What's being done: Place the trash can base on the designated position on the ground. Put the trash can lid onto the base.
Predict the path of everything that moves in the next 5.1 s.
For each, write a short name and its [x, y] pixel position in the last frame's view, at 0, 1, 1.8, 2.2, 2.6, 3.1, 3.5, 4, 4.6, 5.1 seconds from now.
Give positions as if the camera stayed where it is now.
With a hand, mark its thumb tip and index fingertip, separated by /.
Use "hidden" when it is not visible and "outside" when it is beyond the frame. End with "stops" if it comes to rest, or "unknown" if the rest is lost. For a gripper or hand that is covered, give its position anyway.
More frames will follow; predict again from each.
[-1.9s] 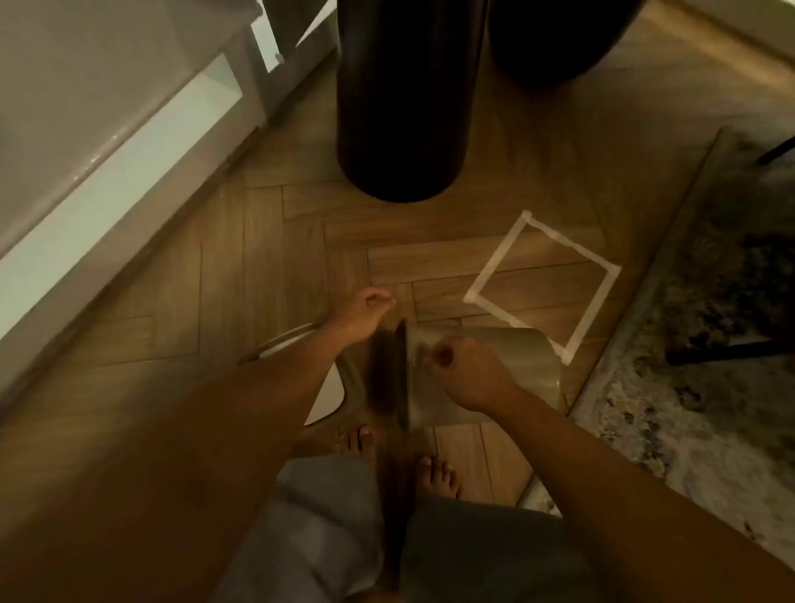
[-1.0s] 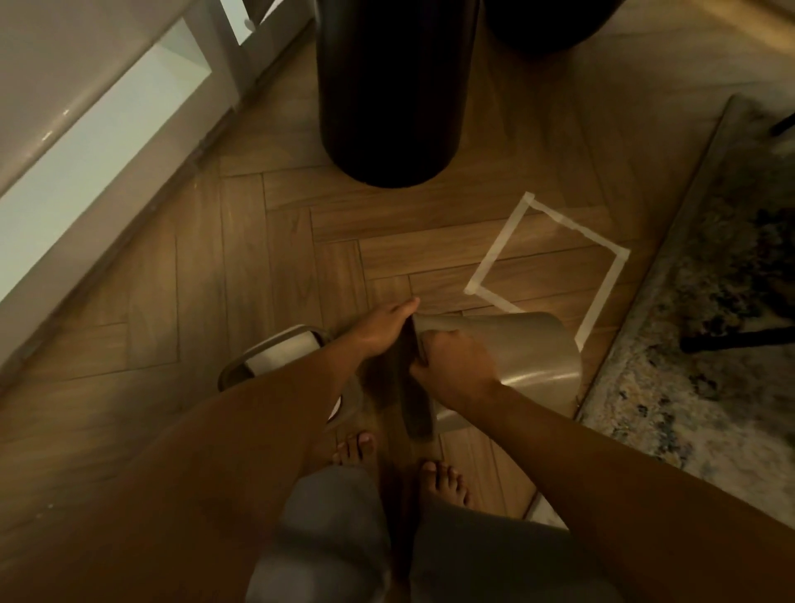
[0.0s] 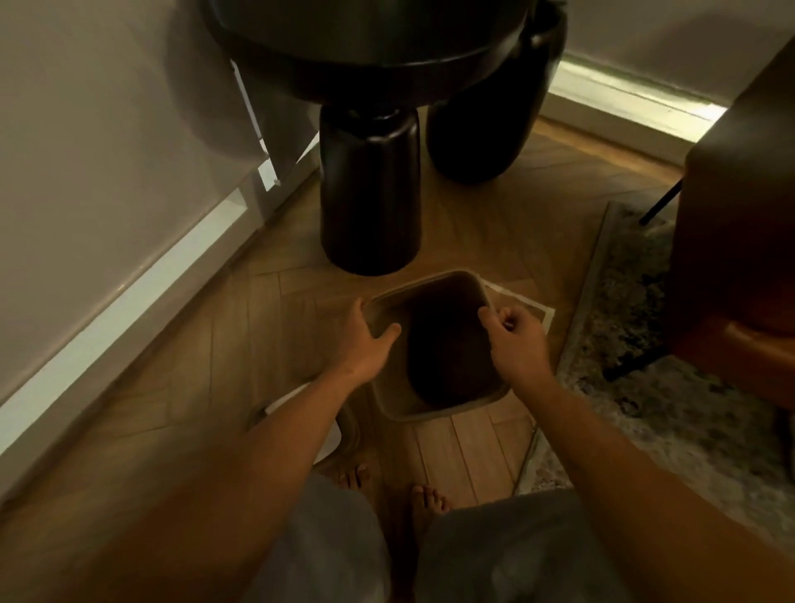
beige trash can base: [437, 346] [481, 393] [493, 410] [491, 410] [489, 410] [481, 406] stops
beige trash can lid with white swing flap: [317, 425] [317, 425] [317, 425] [317, 425] [317, 425] [317, 425] [317, 425] [317, 425] [293, 418] [294, 418]
left hand: [396, 322]/[360, 296] [446, 396]/[433, 354] [462, 444]/[460, 363] [451, 444]/[456, 362] [449, 445]/[453, 361] [397, 373]/[374, 346] [331, 364]/[306, 355] [292, 371]/[278, 376] [265, 403]/[250, 405] [260, 403]/[265, 411]
right hand: [486, 307]/[494, 327] [523, 415]/[529, 386] [508, 468]/[534, 400] [500, 474]/[548, 398] [503, 475]/[550, 402] [447, 374]/[482, 333] [384, 356]/[413, 320] [341, 359]/[361, 332] [318, 404]/[328, 393] [321, 398]/[333, 387]

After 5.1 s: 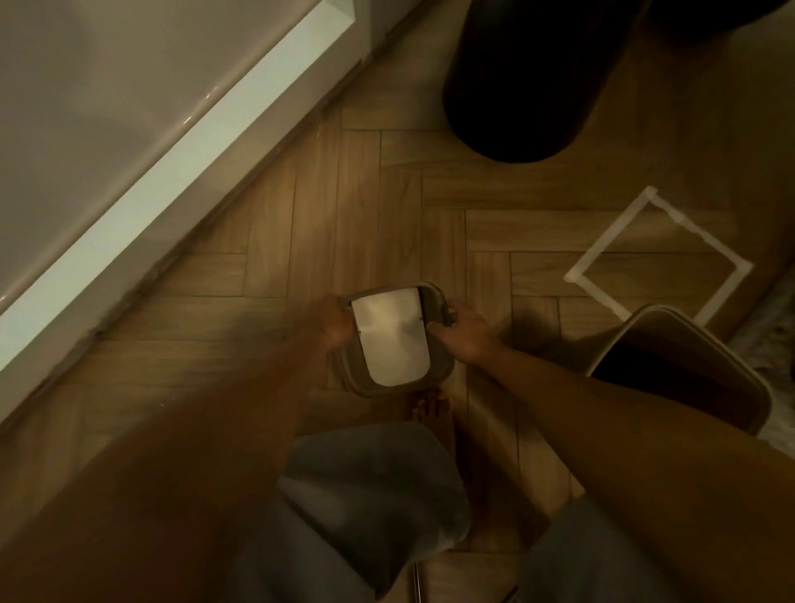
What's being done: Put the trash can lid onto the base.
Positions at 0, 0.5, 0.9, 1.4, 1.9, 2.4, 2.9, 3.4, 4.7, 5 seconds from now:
beige trash can lid with white swing flap: [394, 338] [475, 278] [653, 275] outside outside outside outside outside [741, 398] [730, 420]
left hand: [353, 307]/[355, 317] [401, 231]/[403, 223] [579, 171]/[565, 145] outside outside outside outside outside/[748, 248] [697, 362]/[662, 322] [683, 380]/[652, 332]
right hand: [428, 320]/[439, 305] [536, 248]/[543, 221] [670, 284]/[685, 236] outside outside outside outside outside [773, 466]/[767, 426] [748, 499]/[752, 431]

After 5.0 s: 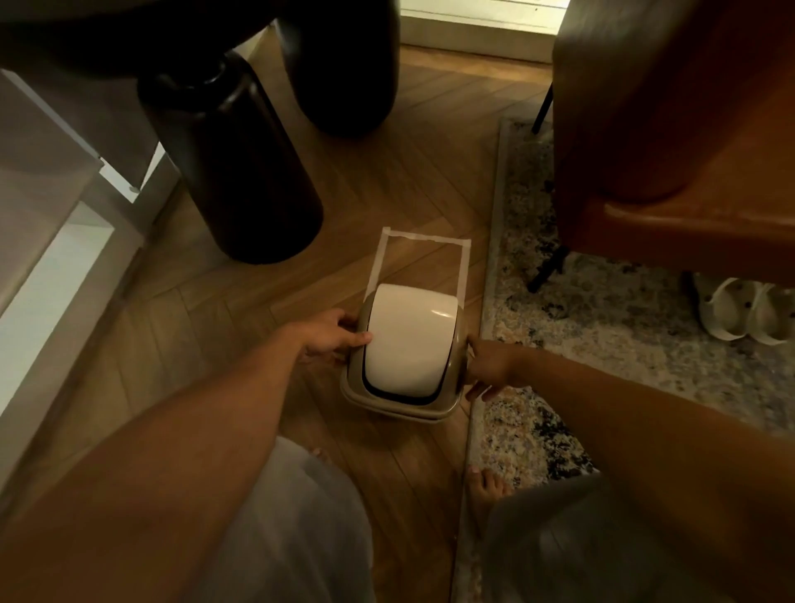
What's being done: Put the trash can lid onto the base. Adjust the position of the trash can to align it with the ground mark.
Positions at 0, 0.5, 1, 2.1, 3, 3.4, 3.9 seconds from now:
beige trash can base: [400, 412] [400, 412] [400, 412] [400, 412] [404, 404] [408, 391] [413, 363]
beige trash can lid with white swing flap: [407, 347] [407, 349] [409, 351] [409, 347] [412, 344] [411, 331] [419, 302]
left hand: [370, 340]/[361, 322] [368, 344]/[359, 323] [371, 345]/[363, 317] [375, 354]/[367, 313] [386, 348]/[356, 319] [389, 341]/[360, 320] [396, 318]/[371, 300]
right hand: [459, 385]/[455, 344] [456, 390]/[457, 344] [464, 383]/[462, 327] [442, 320]/[446, 298] [415, 373]/[466, 330] [424, 347]/[465, 316] [431, 327]/[471, 301]

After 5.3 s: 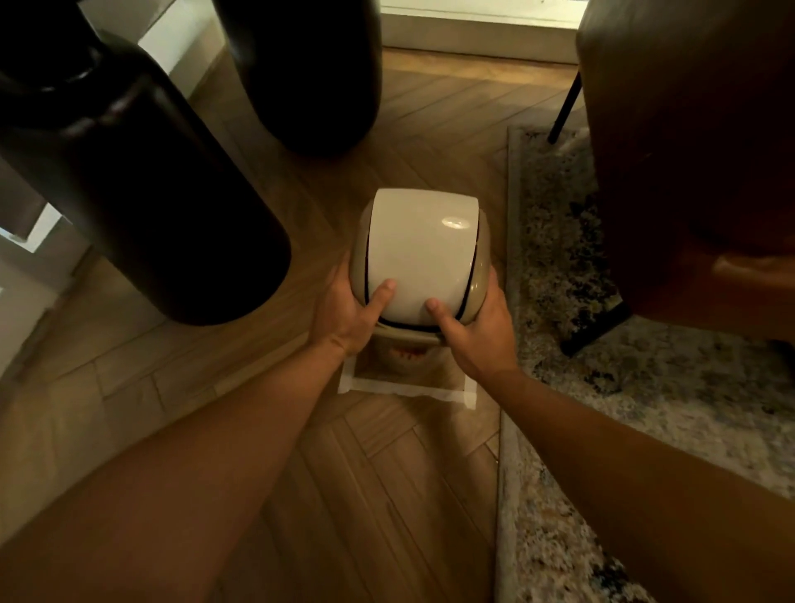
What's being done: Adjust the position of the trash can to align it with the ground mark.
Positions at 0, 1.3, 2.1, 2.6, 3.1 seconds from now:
beige trash can base: [410, 349] [416, 326] [417, 336] stops
beige trash can lid with white swing flap: [421, 262] [427, 239] [427, 247] stops
left hand: [394, 278]/[360, 246] [411, 292]/[372, 229] [401, 308]/[367, 234] [388, 308]/[362, 214] [389, 307]/[366, 213]
right hand: [430, 298]/[477, 260] [438, 303]/[477, 222] [439, 320]/[485, 231] [450, 319]/[501, 220] [453, 319]/[501, 220]

